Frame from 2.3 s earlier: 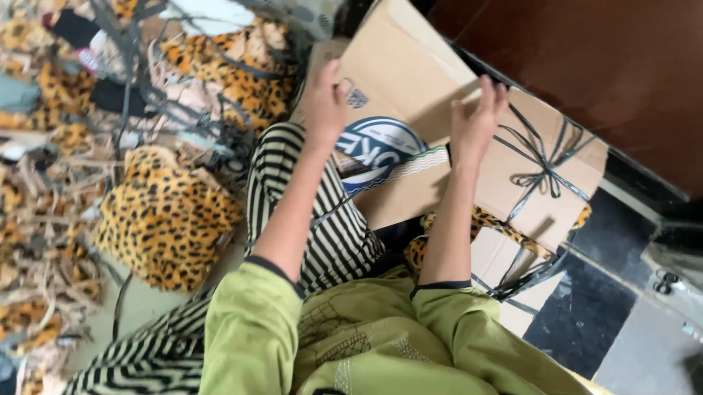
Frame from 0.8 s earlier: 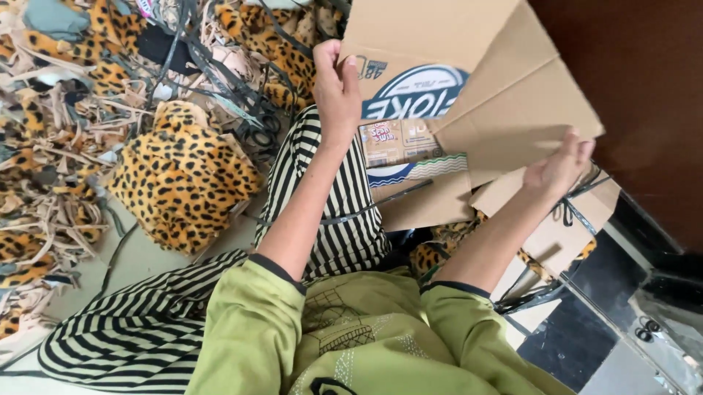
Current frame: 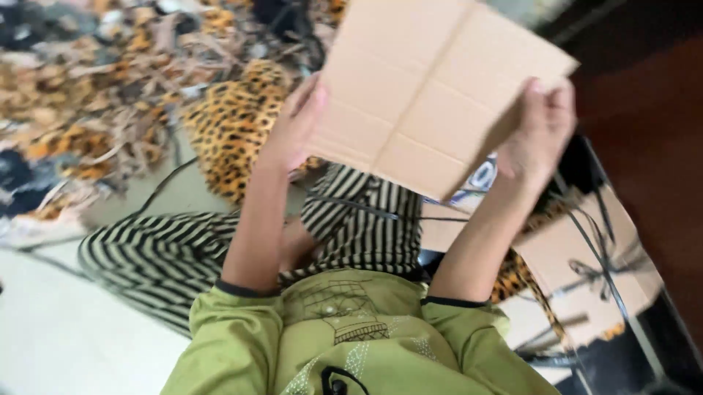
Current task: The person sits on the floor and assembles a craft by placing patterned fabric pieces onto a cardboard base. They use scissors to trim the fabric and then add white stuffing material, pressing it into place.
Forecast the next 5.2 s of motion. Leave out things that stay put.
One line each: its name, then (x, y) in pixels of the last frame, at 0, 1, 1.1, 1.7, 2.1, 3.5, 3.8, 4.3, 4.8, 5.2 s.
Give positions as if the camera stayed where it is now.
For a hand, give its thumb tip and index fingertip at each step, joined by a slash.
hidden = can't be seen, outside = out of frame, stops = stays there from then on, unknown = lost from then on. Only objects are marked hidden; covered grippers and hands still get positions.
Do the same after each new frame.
plain brown cardboard sheet: (431, 88) (250, 142) stops
cardboard with blue logo: (475, 184) (475, 184) (475, 184) (480, 127) (502, 160) stops
oblong leopard fabric piece: hidden hidden hidden hidden hidden (252, 117) (232, 119) (202, 124) (204, 124) (209, 123)
left hand: (323, 92)/(335, 78) (225, 180)/(190, 169) (227, 164)/(189, 146) (329, 141)/(317, 116) (405, 146)/(396, 116) (220, 123)/(221, 106) (229, 134)/(196, 104) (186, 128)/(172, 135) (190, 143)/(167, 135) (278, 112)/(281, 111)
right hand: (534, 82)/(538, 96) (239, 159)/(233, 126) (240, 160)/(234, 128) (428, 108)/(432, 105) (438, 111)/(437, 108) (245, 119)/(249, 111) (229, 113)/(228, 104) (243, 141)/(228, 135) (240, 132)/(237, 129) (347, 81)/(338, 80)

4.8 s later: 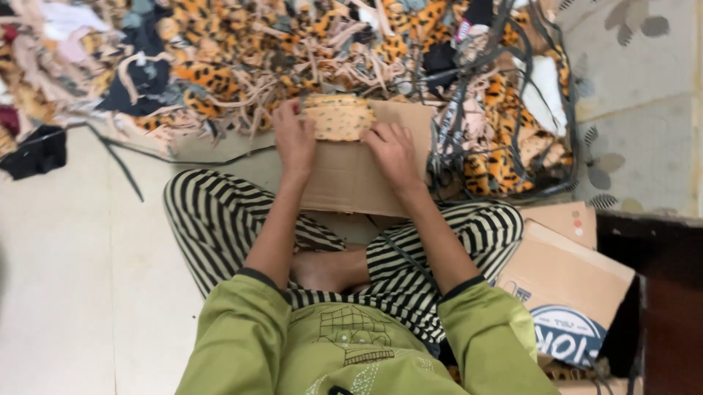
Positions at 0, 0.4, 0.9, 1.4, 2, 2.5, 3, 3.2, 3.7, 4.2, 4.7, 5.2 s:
oval leopard fabric piece: hidden hidden (486, 169) (513, 143) (417, 152) (405, 134) (411, 132) (411, 138) (409, 148) (405, 145) stops
small gray fabric scrap: hidden hidden hidden hidden hidden (425, 129) (425, 129) (425, 133) (420, 148) (401, 138) hidden hidden
left hand: (310, 124)/(298, 108) (406, 146)/(408, 145) (459, 169)/(458, 167) (478, 142)/(478, 145) (385, 163)/(371, 145) (362, 148)/(364, 138) (392, 133)/(403, 107) (394, 114)/(407, 91) (390, 110)/(402, 89) (385, 156)/(374, 126) (384, 162)/(389, 138) (395, 142)/(397, 127)
right hand: (364, 143)/(363, 139) (469, 148)/(462, 143) (491, 180)/(499, 168) (534, 163)/(544, 137) (427, 148)/(441, 133) (407, 195)/(396, 187) (417, 154)/(436, 147) (416, 140)/(432, 140) (421, 163)/(423, 162) (404, 145)/(409, 145) (409, 137)/(411, 136) (429, 159)/(432, 162)

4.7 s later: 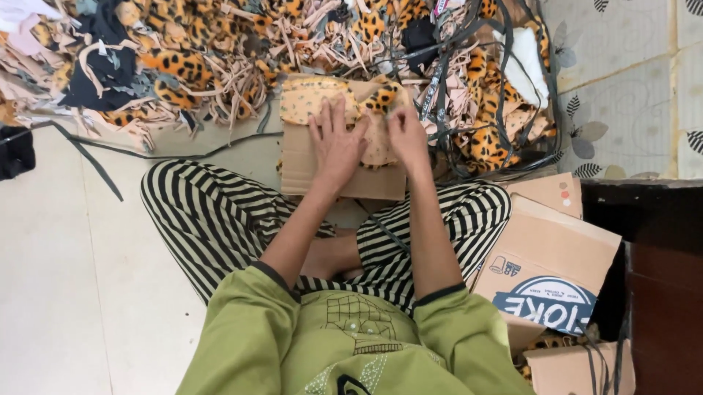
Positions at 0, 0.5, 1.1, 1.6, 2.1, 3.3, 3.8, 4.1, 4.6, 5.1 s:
small gray fabric scrap: hidden hidden (403, 143) (345, 168) (348, 170) (347, 112) stops
notched leopard fabric piece: hidden hidden hidden hidden hidden (468, 147) (457, 173) (412, 159) (362, 178) (352, 165)
left hand: (365, 145)/(367, 120) (374, 123)/(375, 108) (331, 114)/(332, 100) (341, 79)/(342, 80) (345, 82)/(338, 76) (463, 145)/(460, 131) (453, 169)/(446, 143) (389, 160)/(376, 138) (342, 172)/(338, 162) (328, 156)/(319, 151)
right hand: (388, 118)/(389, 116) (409, 139)/(413, 141) (405, 159)/(407, 155) (364, 161)/(363, 164) (365, 167)/(366, 168) (470, 142)/(471, 137) (478, 154)/(475, 147) (437, 155)/(438, 140) (394, 173)/(382, 160) (379, 156)/(383, 155)

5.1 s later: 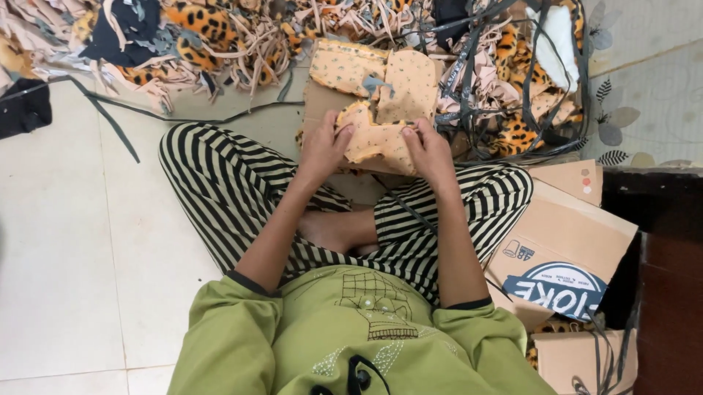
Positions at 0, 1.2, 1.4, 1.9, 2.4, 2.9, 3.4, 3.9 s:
notched leopard fabric piece: (376, 139) (352, 133) (336, 122) (337, 118) (340, 120) (378, 139) (347, 127) (347, 128)
left hand: (353, 128)/(343, 123) (333, 156)/(317, 139) (328, 157)/(312, 150) (320, 144)/(310, 142) (315, 143)/(306, 150) (338, 114)/(336, 112) (319, 87)/(316, 74) (320, 88)/(316, 82)
right hand: (404, 132)/(407, 131) (375, 100)/(372, 102) (337, 80)/(332, 84) (349, 89)/(360, 73) (366, 86)/(370, 86) (416, 156)/(424, 138) (372, 156)/(374, 141) (373, 151)/(379, 151)

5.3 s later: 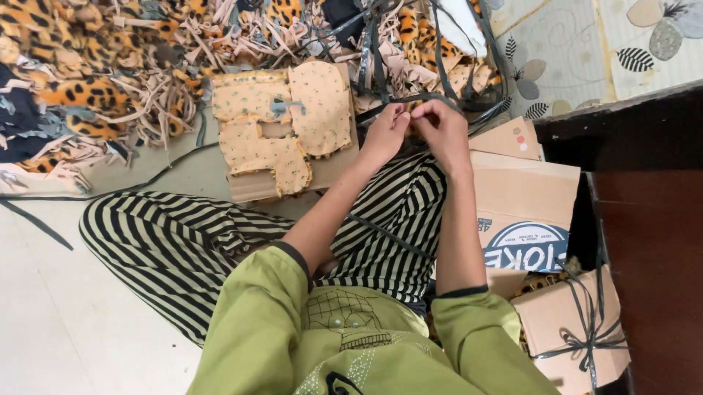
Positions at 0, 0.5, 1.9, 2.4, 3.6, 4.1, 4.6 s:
large triangular leopard fabric piece: (413, 118) (410, 124) (322, 148) (410, 109) (431, 102) stops
ragged leopard fabric piece: hidden hidden hidden hidden outside (280, 51) (313, 154)
left hand: (410, 114)/(406, 106) (395, 124)/(393, 111) (301, 150)/(303, 147) (357, 110)/(357, 94) outside (256, 18)/(258, 23) (325, 155)/(318, 118)
right hand: (413, 117)/(412, 113) (437, 118)/(446, 94) (357, 145)/(347, 133) (409, 81)/(407, 66) outside (323, 48)/(316, 41) (326, 139)/(328, 111)

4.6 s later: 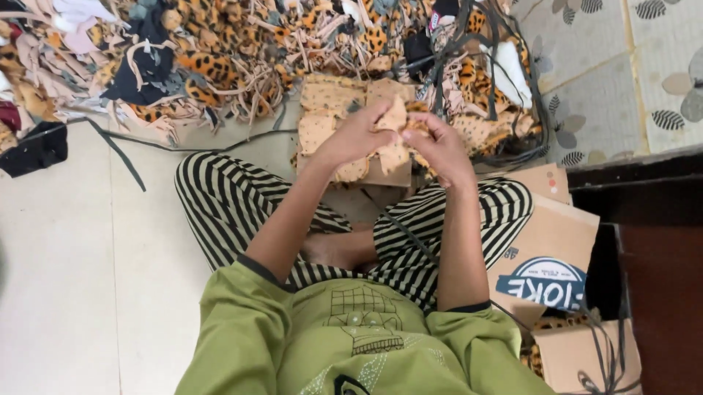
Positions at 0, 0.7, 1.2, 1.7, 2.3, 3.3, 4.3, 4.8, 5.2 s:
ragged leopard fabric piece: (393, 137) (391, 160) stops
small leopard fabric piece: hidden hidden (370, 125) (365, 117) (352, 129) (355, 133) (362, 130) (362, 130) hidden
leopard fabric piece with white tag: hidden hidden hidden hidden hidden hidden (382, 45) (376, 40) (388, 97)
left hand: (398, 144)/(398, 115) (389, 140)/(389, 121) (356, 121)/(353, 108) (362, 144)/(360, 112) (316, 120)/(318, 120) (359, 141)/(349, 110) (350, 48)/(365, 64) (322, 27)/(384, 23) (364, 53)/(387, 66)
right hand: (401, 133)/(406, 111) (438, 146)/(430, 134) (384, 140)/(383, 115) (377, 104)/(373, 101) (368, 131)/(375, 116) (360, 140)/(363, 132) (384, 48)/(388, 40) (403, 86)/(384, 81) (380, 74)/(375, 52)

